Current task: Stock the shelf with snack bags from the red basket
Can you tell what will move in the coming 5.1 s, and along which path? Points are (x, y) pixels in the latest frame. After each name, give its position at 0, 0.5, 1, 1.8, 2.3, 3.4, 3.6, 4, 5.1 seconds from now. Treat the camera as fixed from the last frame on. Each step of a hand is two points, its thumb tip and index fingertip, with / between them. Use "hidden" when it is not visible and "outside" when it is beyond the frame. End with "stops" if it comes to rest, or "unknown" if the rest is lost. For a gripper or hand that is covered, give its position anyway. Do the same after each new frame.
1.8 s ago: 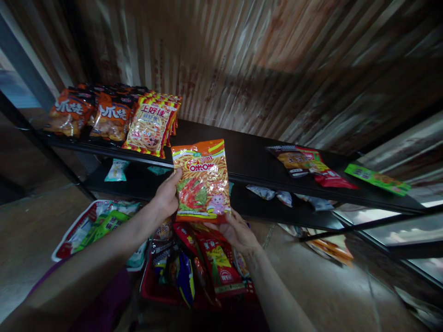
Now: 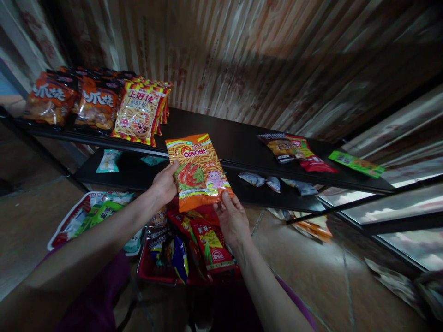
orange Mimi shrimp stick snack bag: (198, 172) (196, 169) (201, 168) (195, 194) (196, 196) (207, 176) (205, 176) (199, 177) (180, 192)
left hand: (180, 162)/(184, 159) (177, 160)/(186, 160) (180, 158)/(186, 156) (181, 166)/(182, 165) (180, 167)/(182, 165) (184, 171)/(187, 170) (182, 169)/(185, 169) (178, 167)/(180, 165) (169, 178)/(184, 181)
right hand: (224, 192)/(225, 193) (227, 192)/(226, 192) (230, 196)/(227, 193) (235, 197)/(233, 195) (236, 196)/(231, 195) (238, 194)/(235, 191) (233, 196)/(233, 193) (225, 199)/(221, 195) (207, 210)/(210, 192)

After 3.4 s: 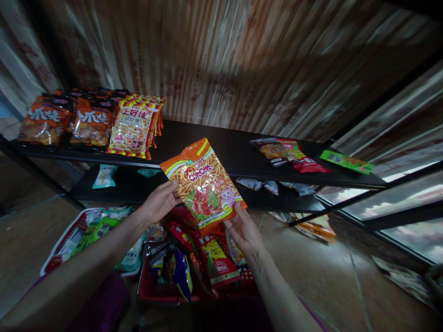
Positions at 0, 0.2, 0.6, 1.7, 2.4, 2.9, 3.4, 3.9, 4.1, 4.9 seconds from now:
orange Mimi shrimp stick snack bag: (203, 185) (201, 186) (195, 187) (178, 204) (185, 223) (194, 217) (181, 195) (182, 193) (183, 191) (182, 188)
left hand: (180, 183)/(183, 181) (178, 181)/(181, 180) (173, 179)/(176, 176) (165, 190)/(181, 193) (172, 202)/(189, 209) (181, 216)/(192, 217) (166, 193)/(181, 193) (164, 188)/(180, 189) (165, 187)/(181, 187) (167, 185)/(183, 184)
right hand: (235, 202)/(232, 199) (230, 204)/(230, 201) (223, 208)/(218, 203) (205, 221)/(207, 202) (211, 208)/(208, 204) (218, 206)/(217, 204) (208, 223)/(204, 215) (205, 222)/(203, 215) (205, 220)/(205, 217) (202, 219)/(218, 200)

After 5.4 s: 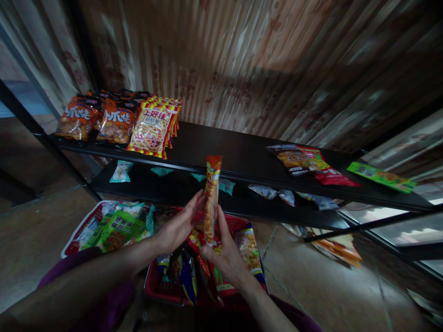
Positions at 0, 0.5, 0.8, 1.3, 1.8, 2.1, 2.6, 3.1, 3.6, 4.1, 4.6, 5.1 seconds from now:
orange Mimi shrimp stick snack bag: (211, 200) (220, 203) (222, 201) (221, 204) (216, 214) (215, 219) (209, 215) (202, 218) (198, 227) (213, 165) (210, 122) (203, 122)
left hand: (191, 204)/(206, 195) (187, 207)/(192, 199) (199, 221)/(202, 210) (201, 226)/(201, 215) (195, 224)/(203, 217) (195, 237)/(205, 226) (197, 217)/(200, 212) (197, 219)/(202, 217) (187, 216)/(193, 215) (201, 156)/(201, 156) (198, 132)/(190, 121) (195, 130)/(192, 125)
right hand: (202, 247)/(217, 207) (223, 239)/(220, 221) (231, 230)/(227, 213) (237, 231)/(230, 222) (236, 234)/(223, 225) (239, 243)/(225, 225) (225, 233)/(218, 224) (219, 225)/(212, 224) (210, 234)/(204, 230) (216, 192)/(222, 176) (210, 133)/(216, 126) (205, 131)/(209, 124)

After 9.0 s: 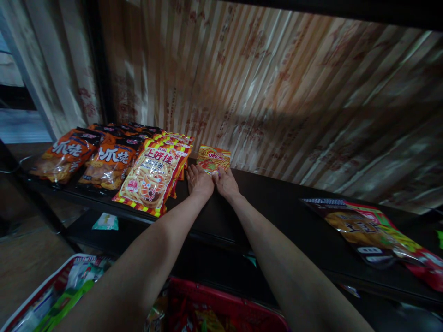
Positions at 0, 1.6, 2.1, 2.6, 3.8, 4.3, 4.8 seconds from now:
snack bag with yellow and red striped edges: (149, 178) (154, 174) (154, 171) (149, 170) (136, 168) stops
left hand: (209, 174)/(196, 166) (136, 189)/(130, 171) (146, 192)/(132, 173) (147, 195)/(131, 171) (99, 209)/(92, 188) (96, 206)/(93, 186) (96, 199)/(98, 182)
right hand: (214, 173)/(217, 168) (179, 164)/(190, 160) (175, 158)/(180, 151) unknown

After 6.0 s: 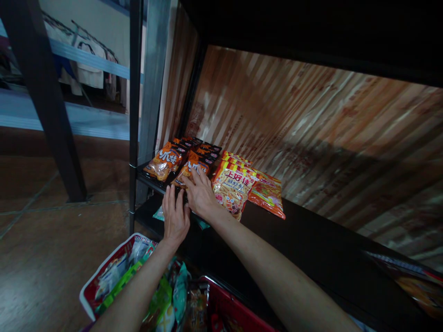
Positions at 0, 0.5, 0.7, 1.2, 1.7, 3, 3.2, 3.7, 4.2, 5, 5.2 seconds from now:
left hand: (186, 205)/(184, 189) (185, 207)/(180, 190) (185, 207)/(179, 190) (183, 205)/(178, 188) (182, 202)/(179, 185) (190, 179)/(190, 165) (190, 180)/(189, 164) (191, 182)/(191, 166) (189, 179)/(187, 164) (196, 182)/(190, 167) (196, 182)/(189, 165)
right hand: (188, 191)/(181, 177) (187, 192)/(179, 178) (186, 192)/(179, 178) (188, 184)/(189, 168) (186, 179)/(197, 164) (194, 174)/(207, 168) (194, 174)/(207, 168) (194, 174)/(205, 169) (192, 177)/(205, 171) (189, 158)/(193, 150) (189, 157)/(193, 148)

